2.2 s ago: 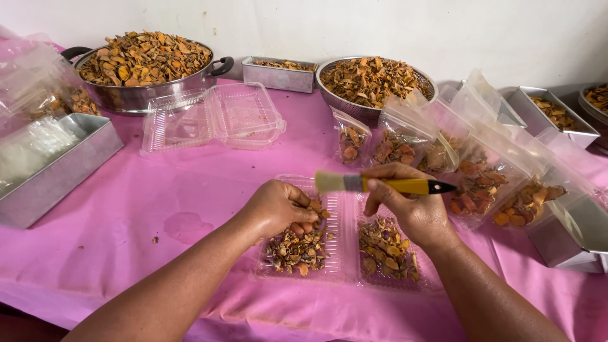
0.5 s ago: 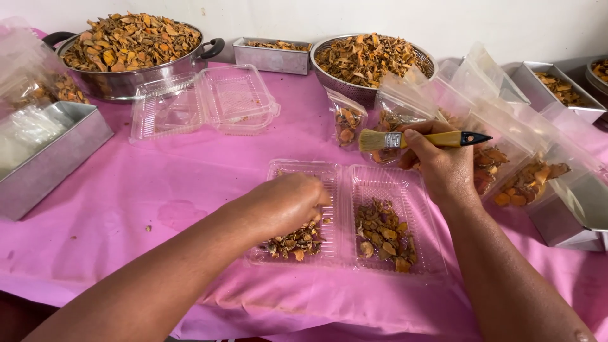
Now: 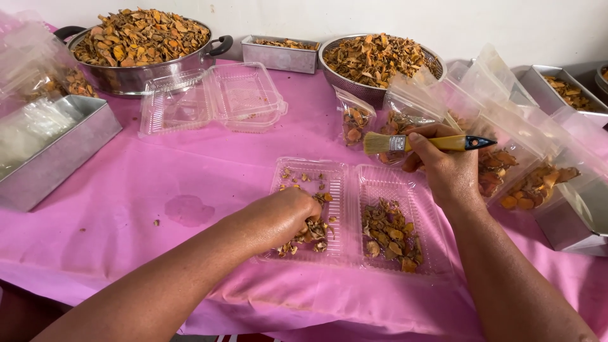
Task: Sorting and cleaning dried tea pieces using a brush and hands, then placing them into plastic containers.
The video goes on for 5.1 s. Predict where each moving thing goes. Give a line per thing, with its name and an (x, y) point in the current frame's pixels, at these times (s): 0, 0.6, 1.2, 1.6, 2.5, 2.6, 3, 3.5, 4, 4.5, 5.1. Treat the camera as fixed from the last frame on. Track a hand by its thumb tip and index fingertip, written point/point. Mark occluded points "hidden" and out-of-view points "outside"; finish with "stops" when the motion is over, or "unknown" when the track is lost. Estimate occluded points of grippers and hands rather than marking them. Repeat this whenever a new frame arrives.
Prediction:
yellow-handled brush: (429, 143) (403, 161) (392, 165) (397, 161) (382, 179) (391, 169) (402, 157) (432, 146) (431, 145) (408, 156) (407, 158)
pinch of dried tea pieces: hidden (310, 186) (314, 177) (317, 180) (315, 178) (315, 175) (316, 170) (334, 166) hidden hidden hidden
left hand: (309, 231)/(312, 225) (303, 189)/(307, 182) (313, 177)/(316, 171) (317, 179)/(317, 173) (313, 177)/(316, 169) (308, 173)/(312, 166) (309, 169)/(312, 160) (330, 168)/(333, 158) (386, 215)/(395, 215) (318, 216)/(320, 194) (323, 208)/(324, 194)
right hand: (410, 133)/(406, 129) (378, 156)/(373, 153) (374, 159)/(366, 160) (379, 155)/(371, 152) (366, 174)/(361, 176) (375, 159)/(367, 163) (386, 150)/(377, 145) (414, 138)/(409, 135) (412, 134)/(407, 134) (390, 151)/(387, 146) (390, 151)/(386, 148)

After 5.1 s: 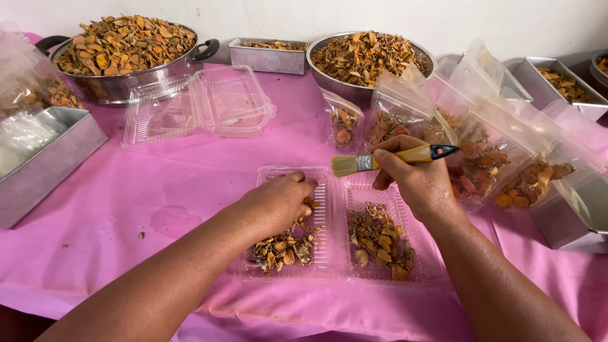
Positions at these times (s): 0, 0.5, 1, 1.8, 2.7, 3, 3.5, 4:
yellow-handled brush: (394, 159) (361, 184) (361, 186) (359, 185) (383, 165) (368, 182) (381, 165) (377, 171)
pinch of dried tea pieces: hidden hidden hidden hidden (301, 187) (302, 172) (305, 171) (312, 186)
left hand: (311, 213)/(312, 198) (302, 218)/(301, 214) (306, 204)/(316, 201) (294, 210)/(306, 201) (305, 189)/(308, 176) (301, 165)/(303, 159) (301, 164)/(303, 158) (312, 187)/(314, 179)
right hand: (376, 153)/(372, 149) (349, 187)/(343, 178) (349, 186)/(343, 181) (347, 188)/(341, 181) (361, 162)/(353, 156) (353, 179)/(349, 180) (364, 156)/(355, 160) (361, 168)/(356, 169)

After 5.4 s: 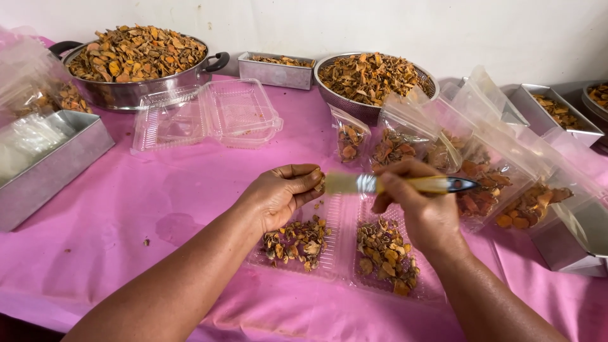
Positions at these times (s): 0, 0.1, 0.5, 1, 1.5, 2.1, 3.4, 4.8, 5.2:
yellow-handled brush: (401, 184) (411, 175) (389, 188) (400, 178) (388, 189) (425, 166) (395, 184) (385, 194) (385, 199)
pinch of dried tea pieces: (320, 181) (323, 184) (320, 183) (326, 183) (321, 182) (392, 218) hidden hidden hidden
pinch of dried tea pieces: hidden hidden hidden hidden hidden hidden (313, 238) (316, 204) (316, 201)
left hand: (318, 176)/(317, 169) (319, 178)/(319, 171) (316, 176)/(316, 169) (322, 177)/(320, 172) (316, 177)/(316, 169) (378, 223)/(392, 222) (305, 250)/(314, 241) (321, 207)/(320, 201) (323, 210)/(323, 203)
right hand: (383, 177)/(374, 177) (392, 164)/(382, 162) (370, 184)/(362, 185) (379, 172)/(372, 170) (376, 184)/(370, 189) (406, 157)/(401, 153) (375, 182)/(371, 176) (367, 188)/(360, 194) (366, 196)/(362, 204)

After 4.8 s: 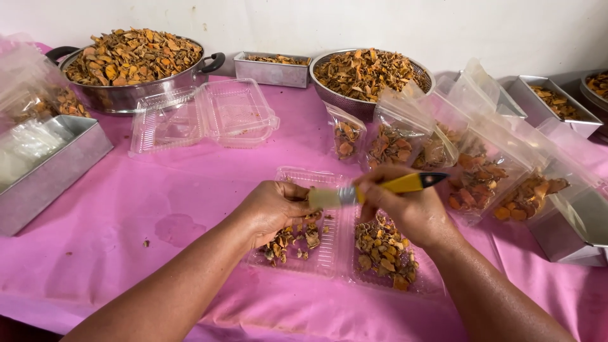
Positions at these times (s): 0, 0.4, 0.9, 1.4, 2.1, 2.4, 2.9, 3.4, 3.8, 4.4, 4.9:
yellow-handled brush: (378, 190) (378, 196) (380, 186) (389, 187) (377, 182) (416, 159) (422, 156) (417, 159) (408, 166) (377, 186) (344, 182)
pinch of dried tea pieces: (311, 202) (311, 199) (308, 198) (309, 198) (305, 188) (314, 183) (393, 223) hidden hidden hidden hidden
left hand: (315, 205)/(315, 199) (318, 208)/(318, 201) (310, 199)/(312, 192) (312, 198)/(313, 191) (305, 192)/(307, 182) (316, 187)/(319, 177) (386, 230)/(401, 222) (389, 227)/(396, 225) (310, 246)/(315, 199) (316, 242)/(311, 235) (268, 206)/(271, 185)
right hand: (360, 185)/(354, 191) (359, 193)/(356, 201) (363, 182)/(357, 187) (372, 176)/(366, 180) (361, 182)/(356, 184) (401, 154)/(395, 153) (405, 147)/(403, 144) (398, 155)/(396, 151) (389, 161)/(386, 158) (364, 184)/(360, 178) (330, 188)/(321, 175)

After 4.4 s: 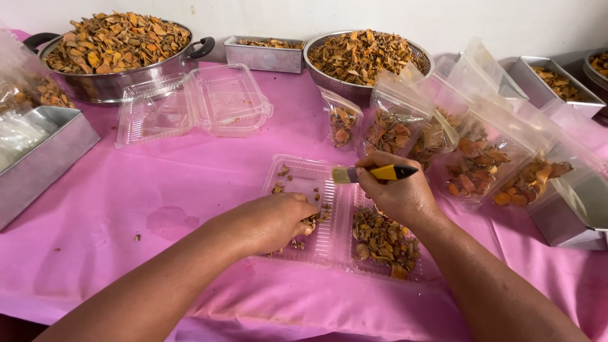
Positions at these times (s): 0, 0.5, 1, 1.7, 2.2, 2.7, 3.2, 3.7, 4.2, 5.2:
yellow-handled brush: (374, 174) (339, 170) (307, 160) (307, 183) (311, 179) (335, 171) (309, 174) (329, 187) (373, 187) (391, 190)
left hand: (312, 232)/(306, 225) (262, 196)/(265, 174) (267, 204)/(268, 177) (266, 201)/(271, 180) (270, 201)/(274, 181) (270, 201)/(274, 182) (271, 201)/(275, 181) (270, 203)/(274, 182) (316, 263)/(325, 214) (312, 220)/(315, 208)
right hand: (361, 172)/(356, 166) (325, 177)/(316, 163) (300, 170)/(291, 163) (303, 199)/(291, 193) (300, 193)/(291, 191) (319, 189)/(319, 183) (303, 190)/(297, 181) (314, 195)/(313, 198) (361, 192)/(352, 190) (368, 191)/(362, 185)

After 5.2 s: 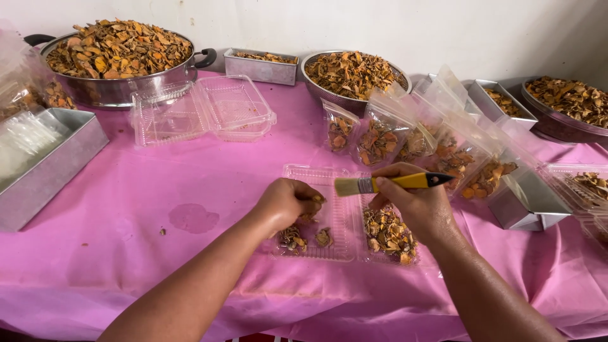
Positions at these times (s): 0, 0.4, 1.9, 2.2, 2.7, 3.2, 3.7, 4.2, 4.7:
yellow-handled brush: (393, 182) (375, 200) (381, 195) (382, 190) (381, 199) (427, 160) (424, 166) (378, 194) (377, 194)
pinch of dried tea pieces: (314, 204) (312, 195) (319, 188) (321, 190) (320, 190) (362, 193) hidden hidden hidden
left hand: (322, 212)/(323, 202) (315, 192)/(313, 187) (322, 186)/(318, 180) (327, 192)/(323, 185) (322, 191)/(320, 185) (369, 195)/(364, 182) (395, 205)/(412, 202) (326, 223)/(325, 215) (308, 239)/(306, 237)
right hand: (376, 183)/(369, 179) (361, 197)/(352, 194) (371, 190)/(362, 187) (372, 186)/(364, 185) (370, 196)/(360, 194) (421, 151)/(412, 149) (414, 160)/(407, 154) (367, 194)/(360, 185) (364, 195)/(361, 188)

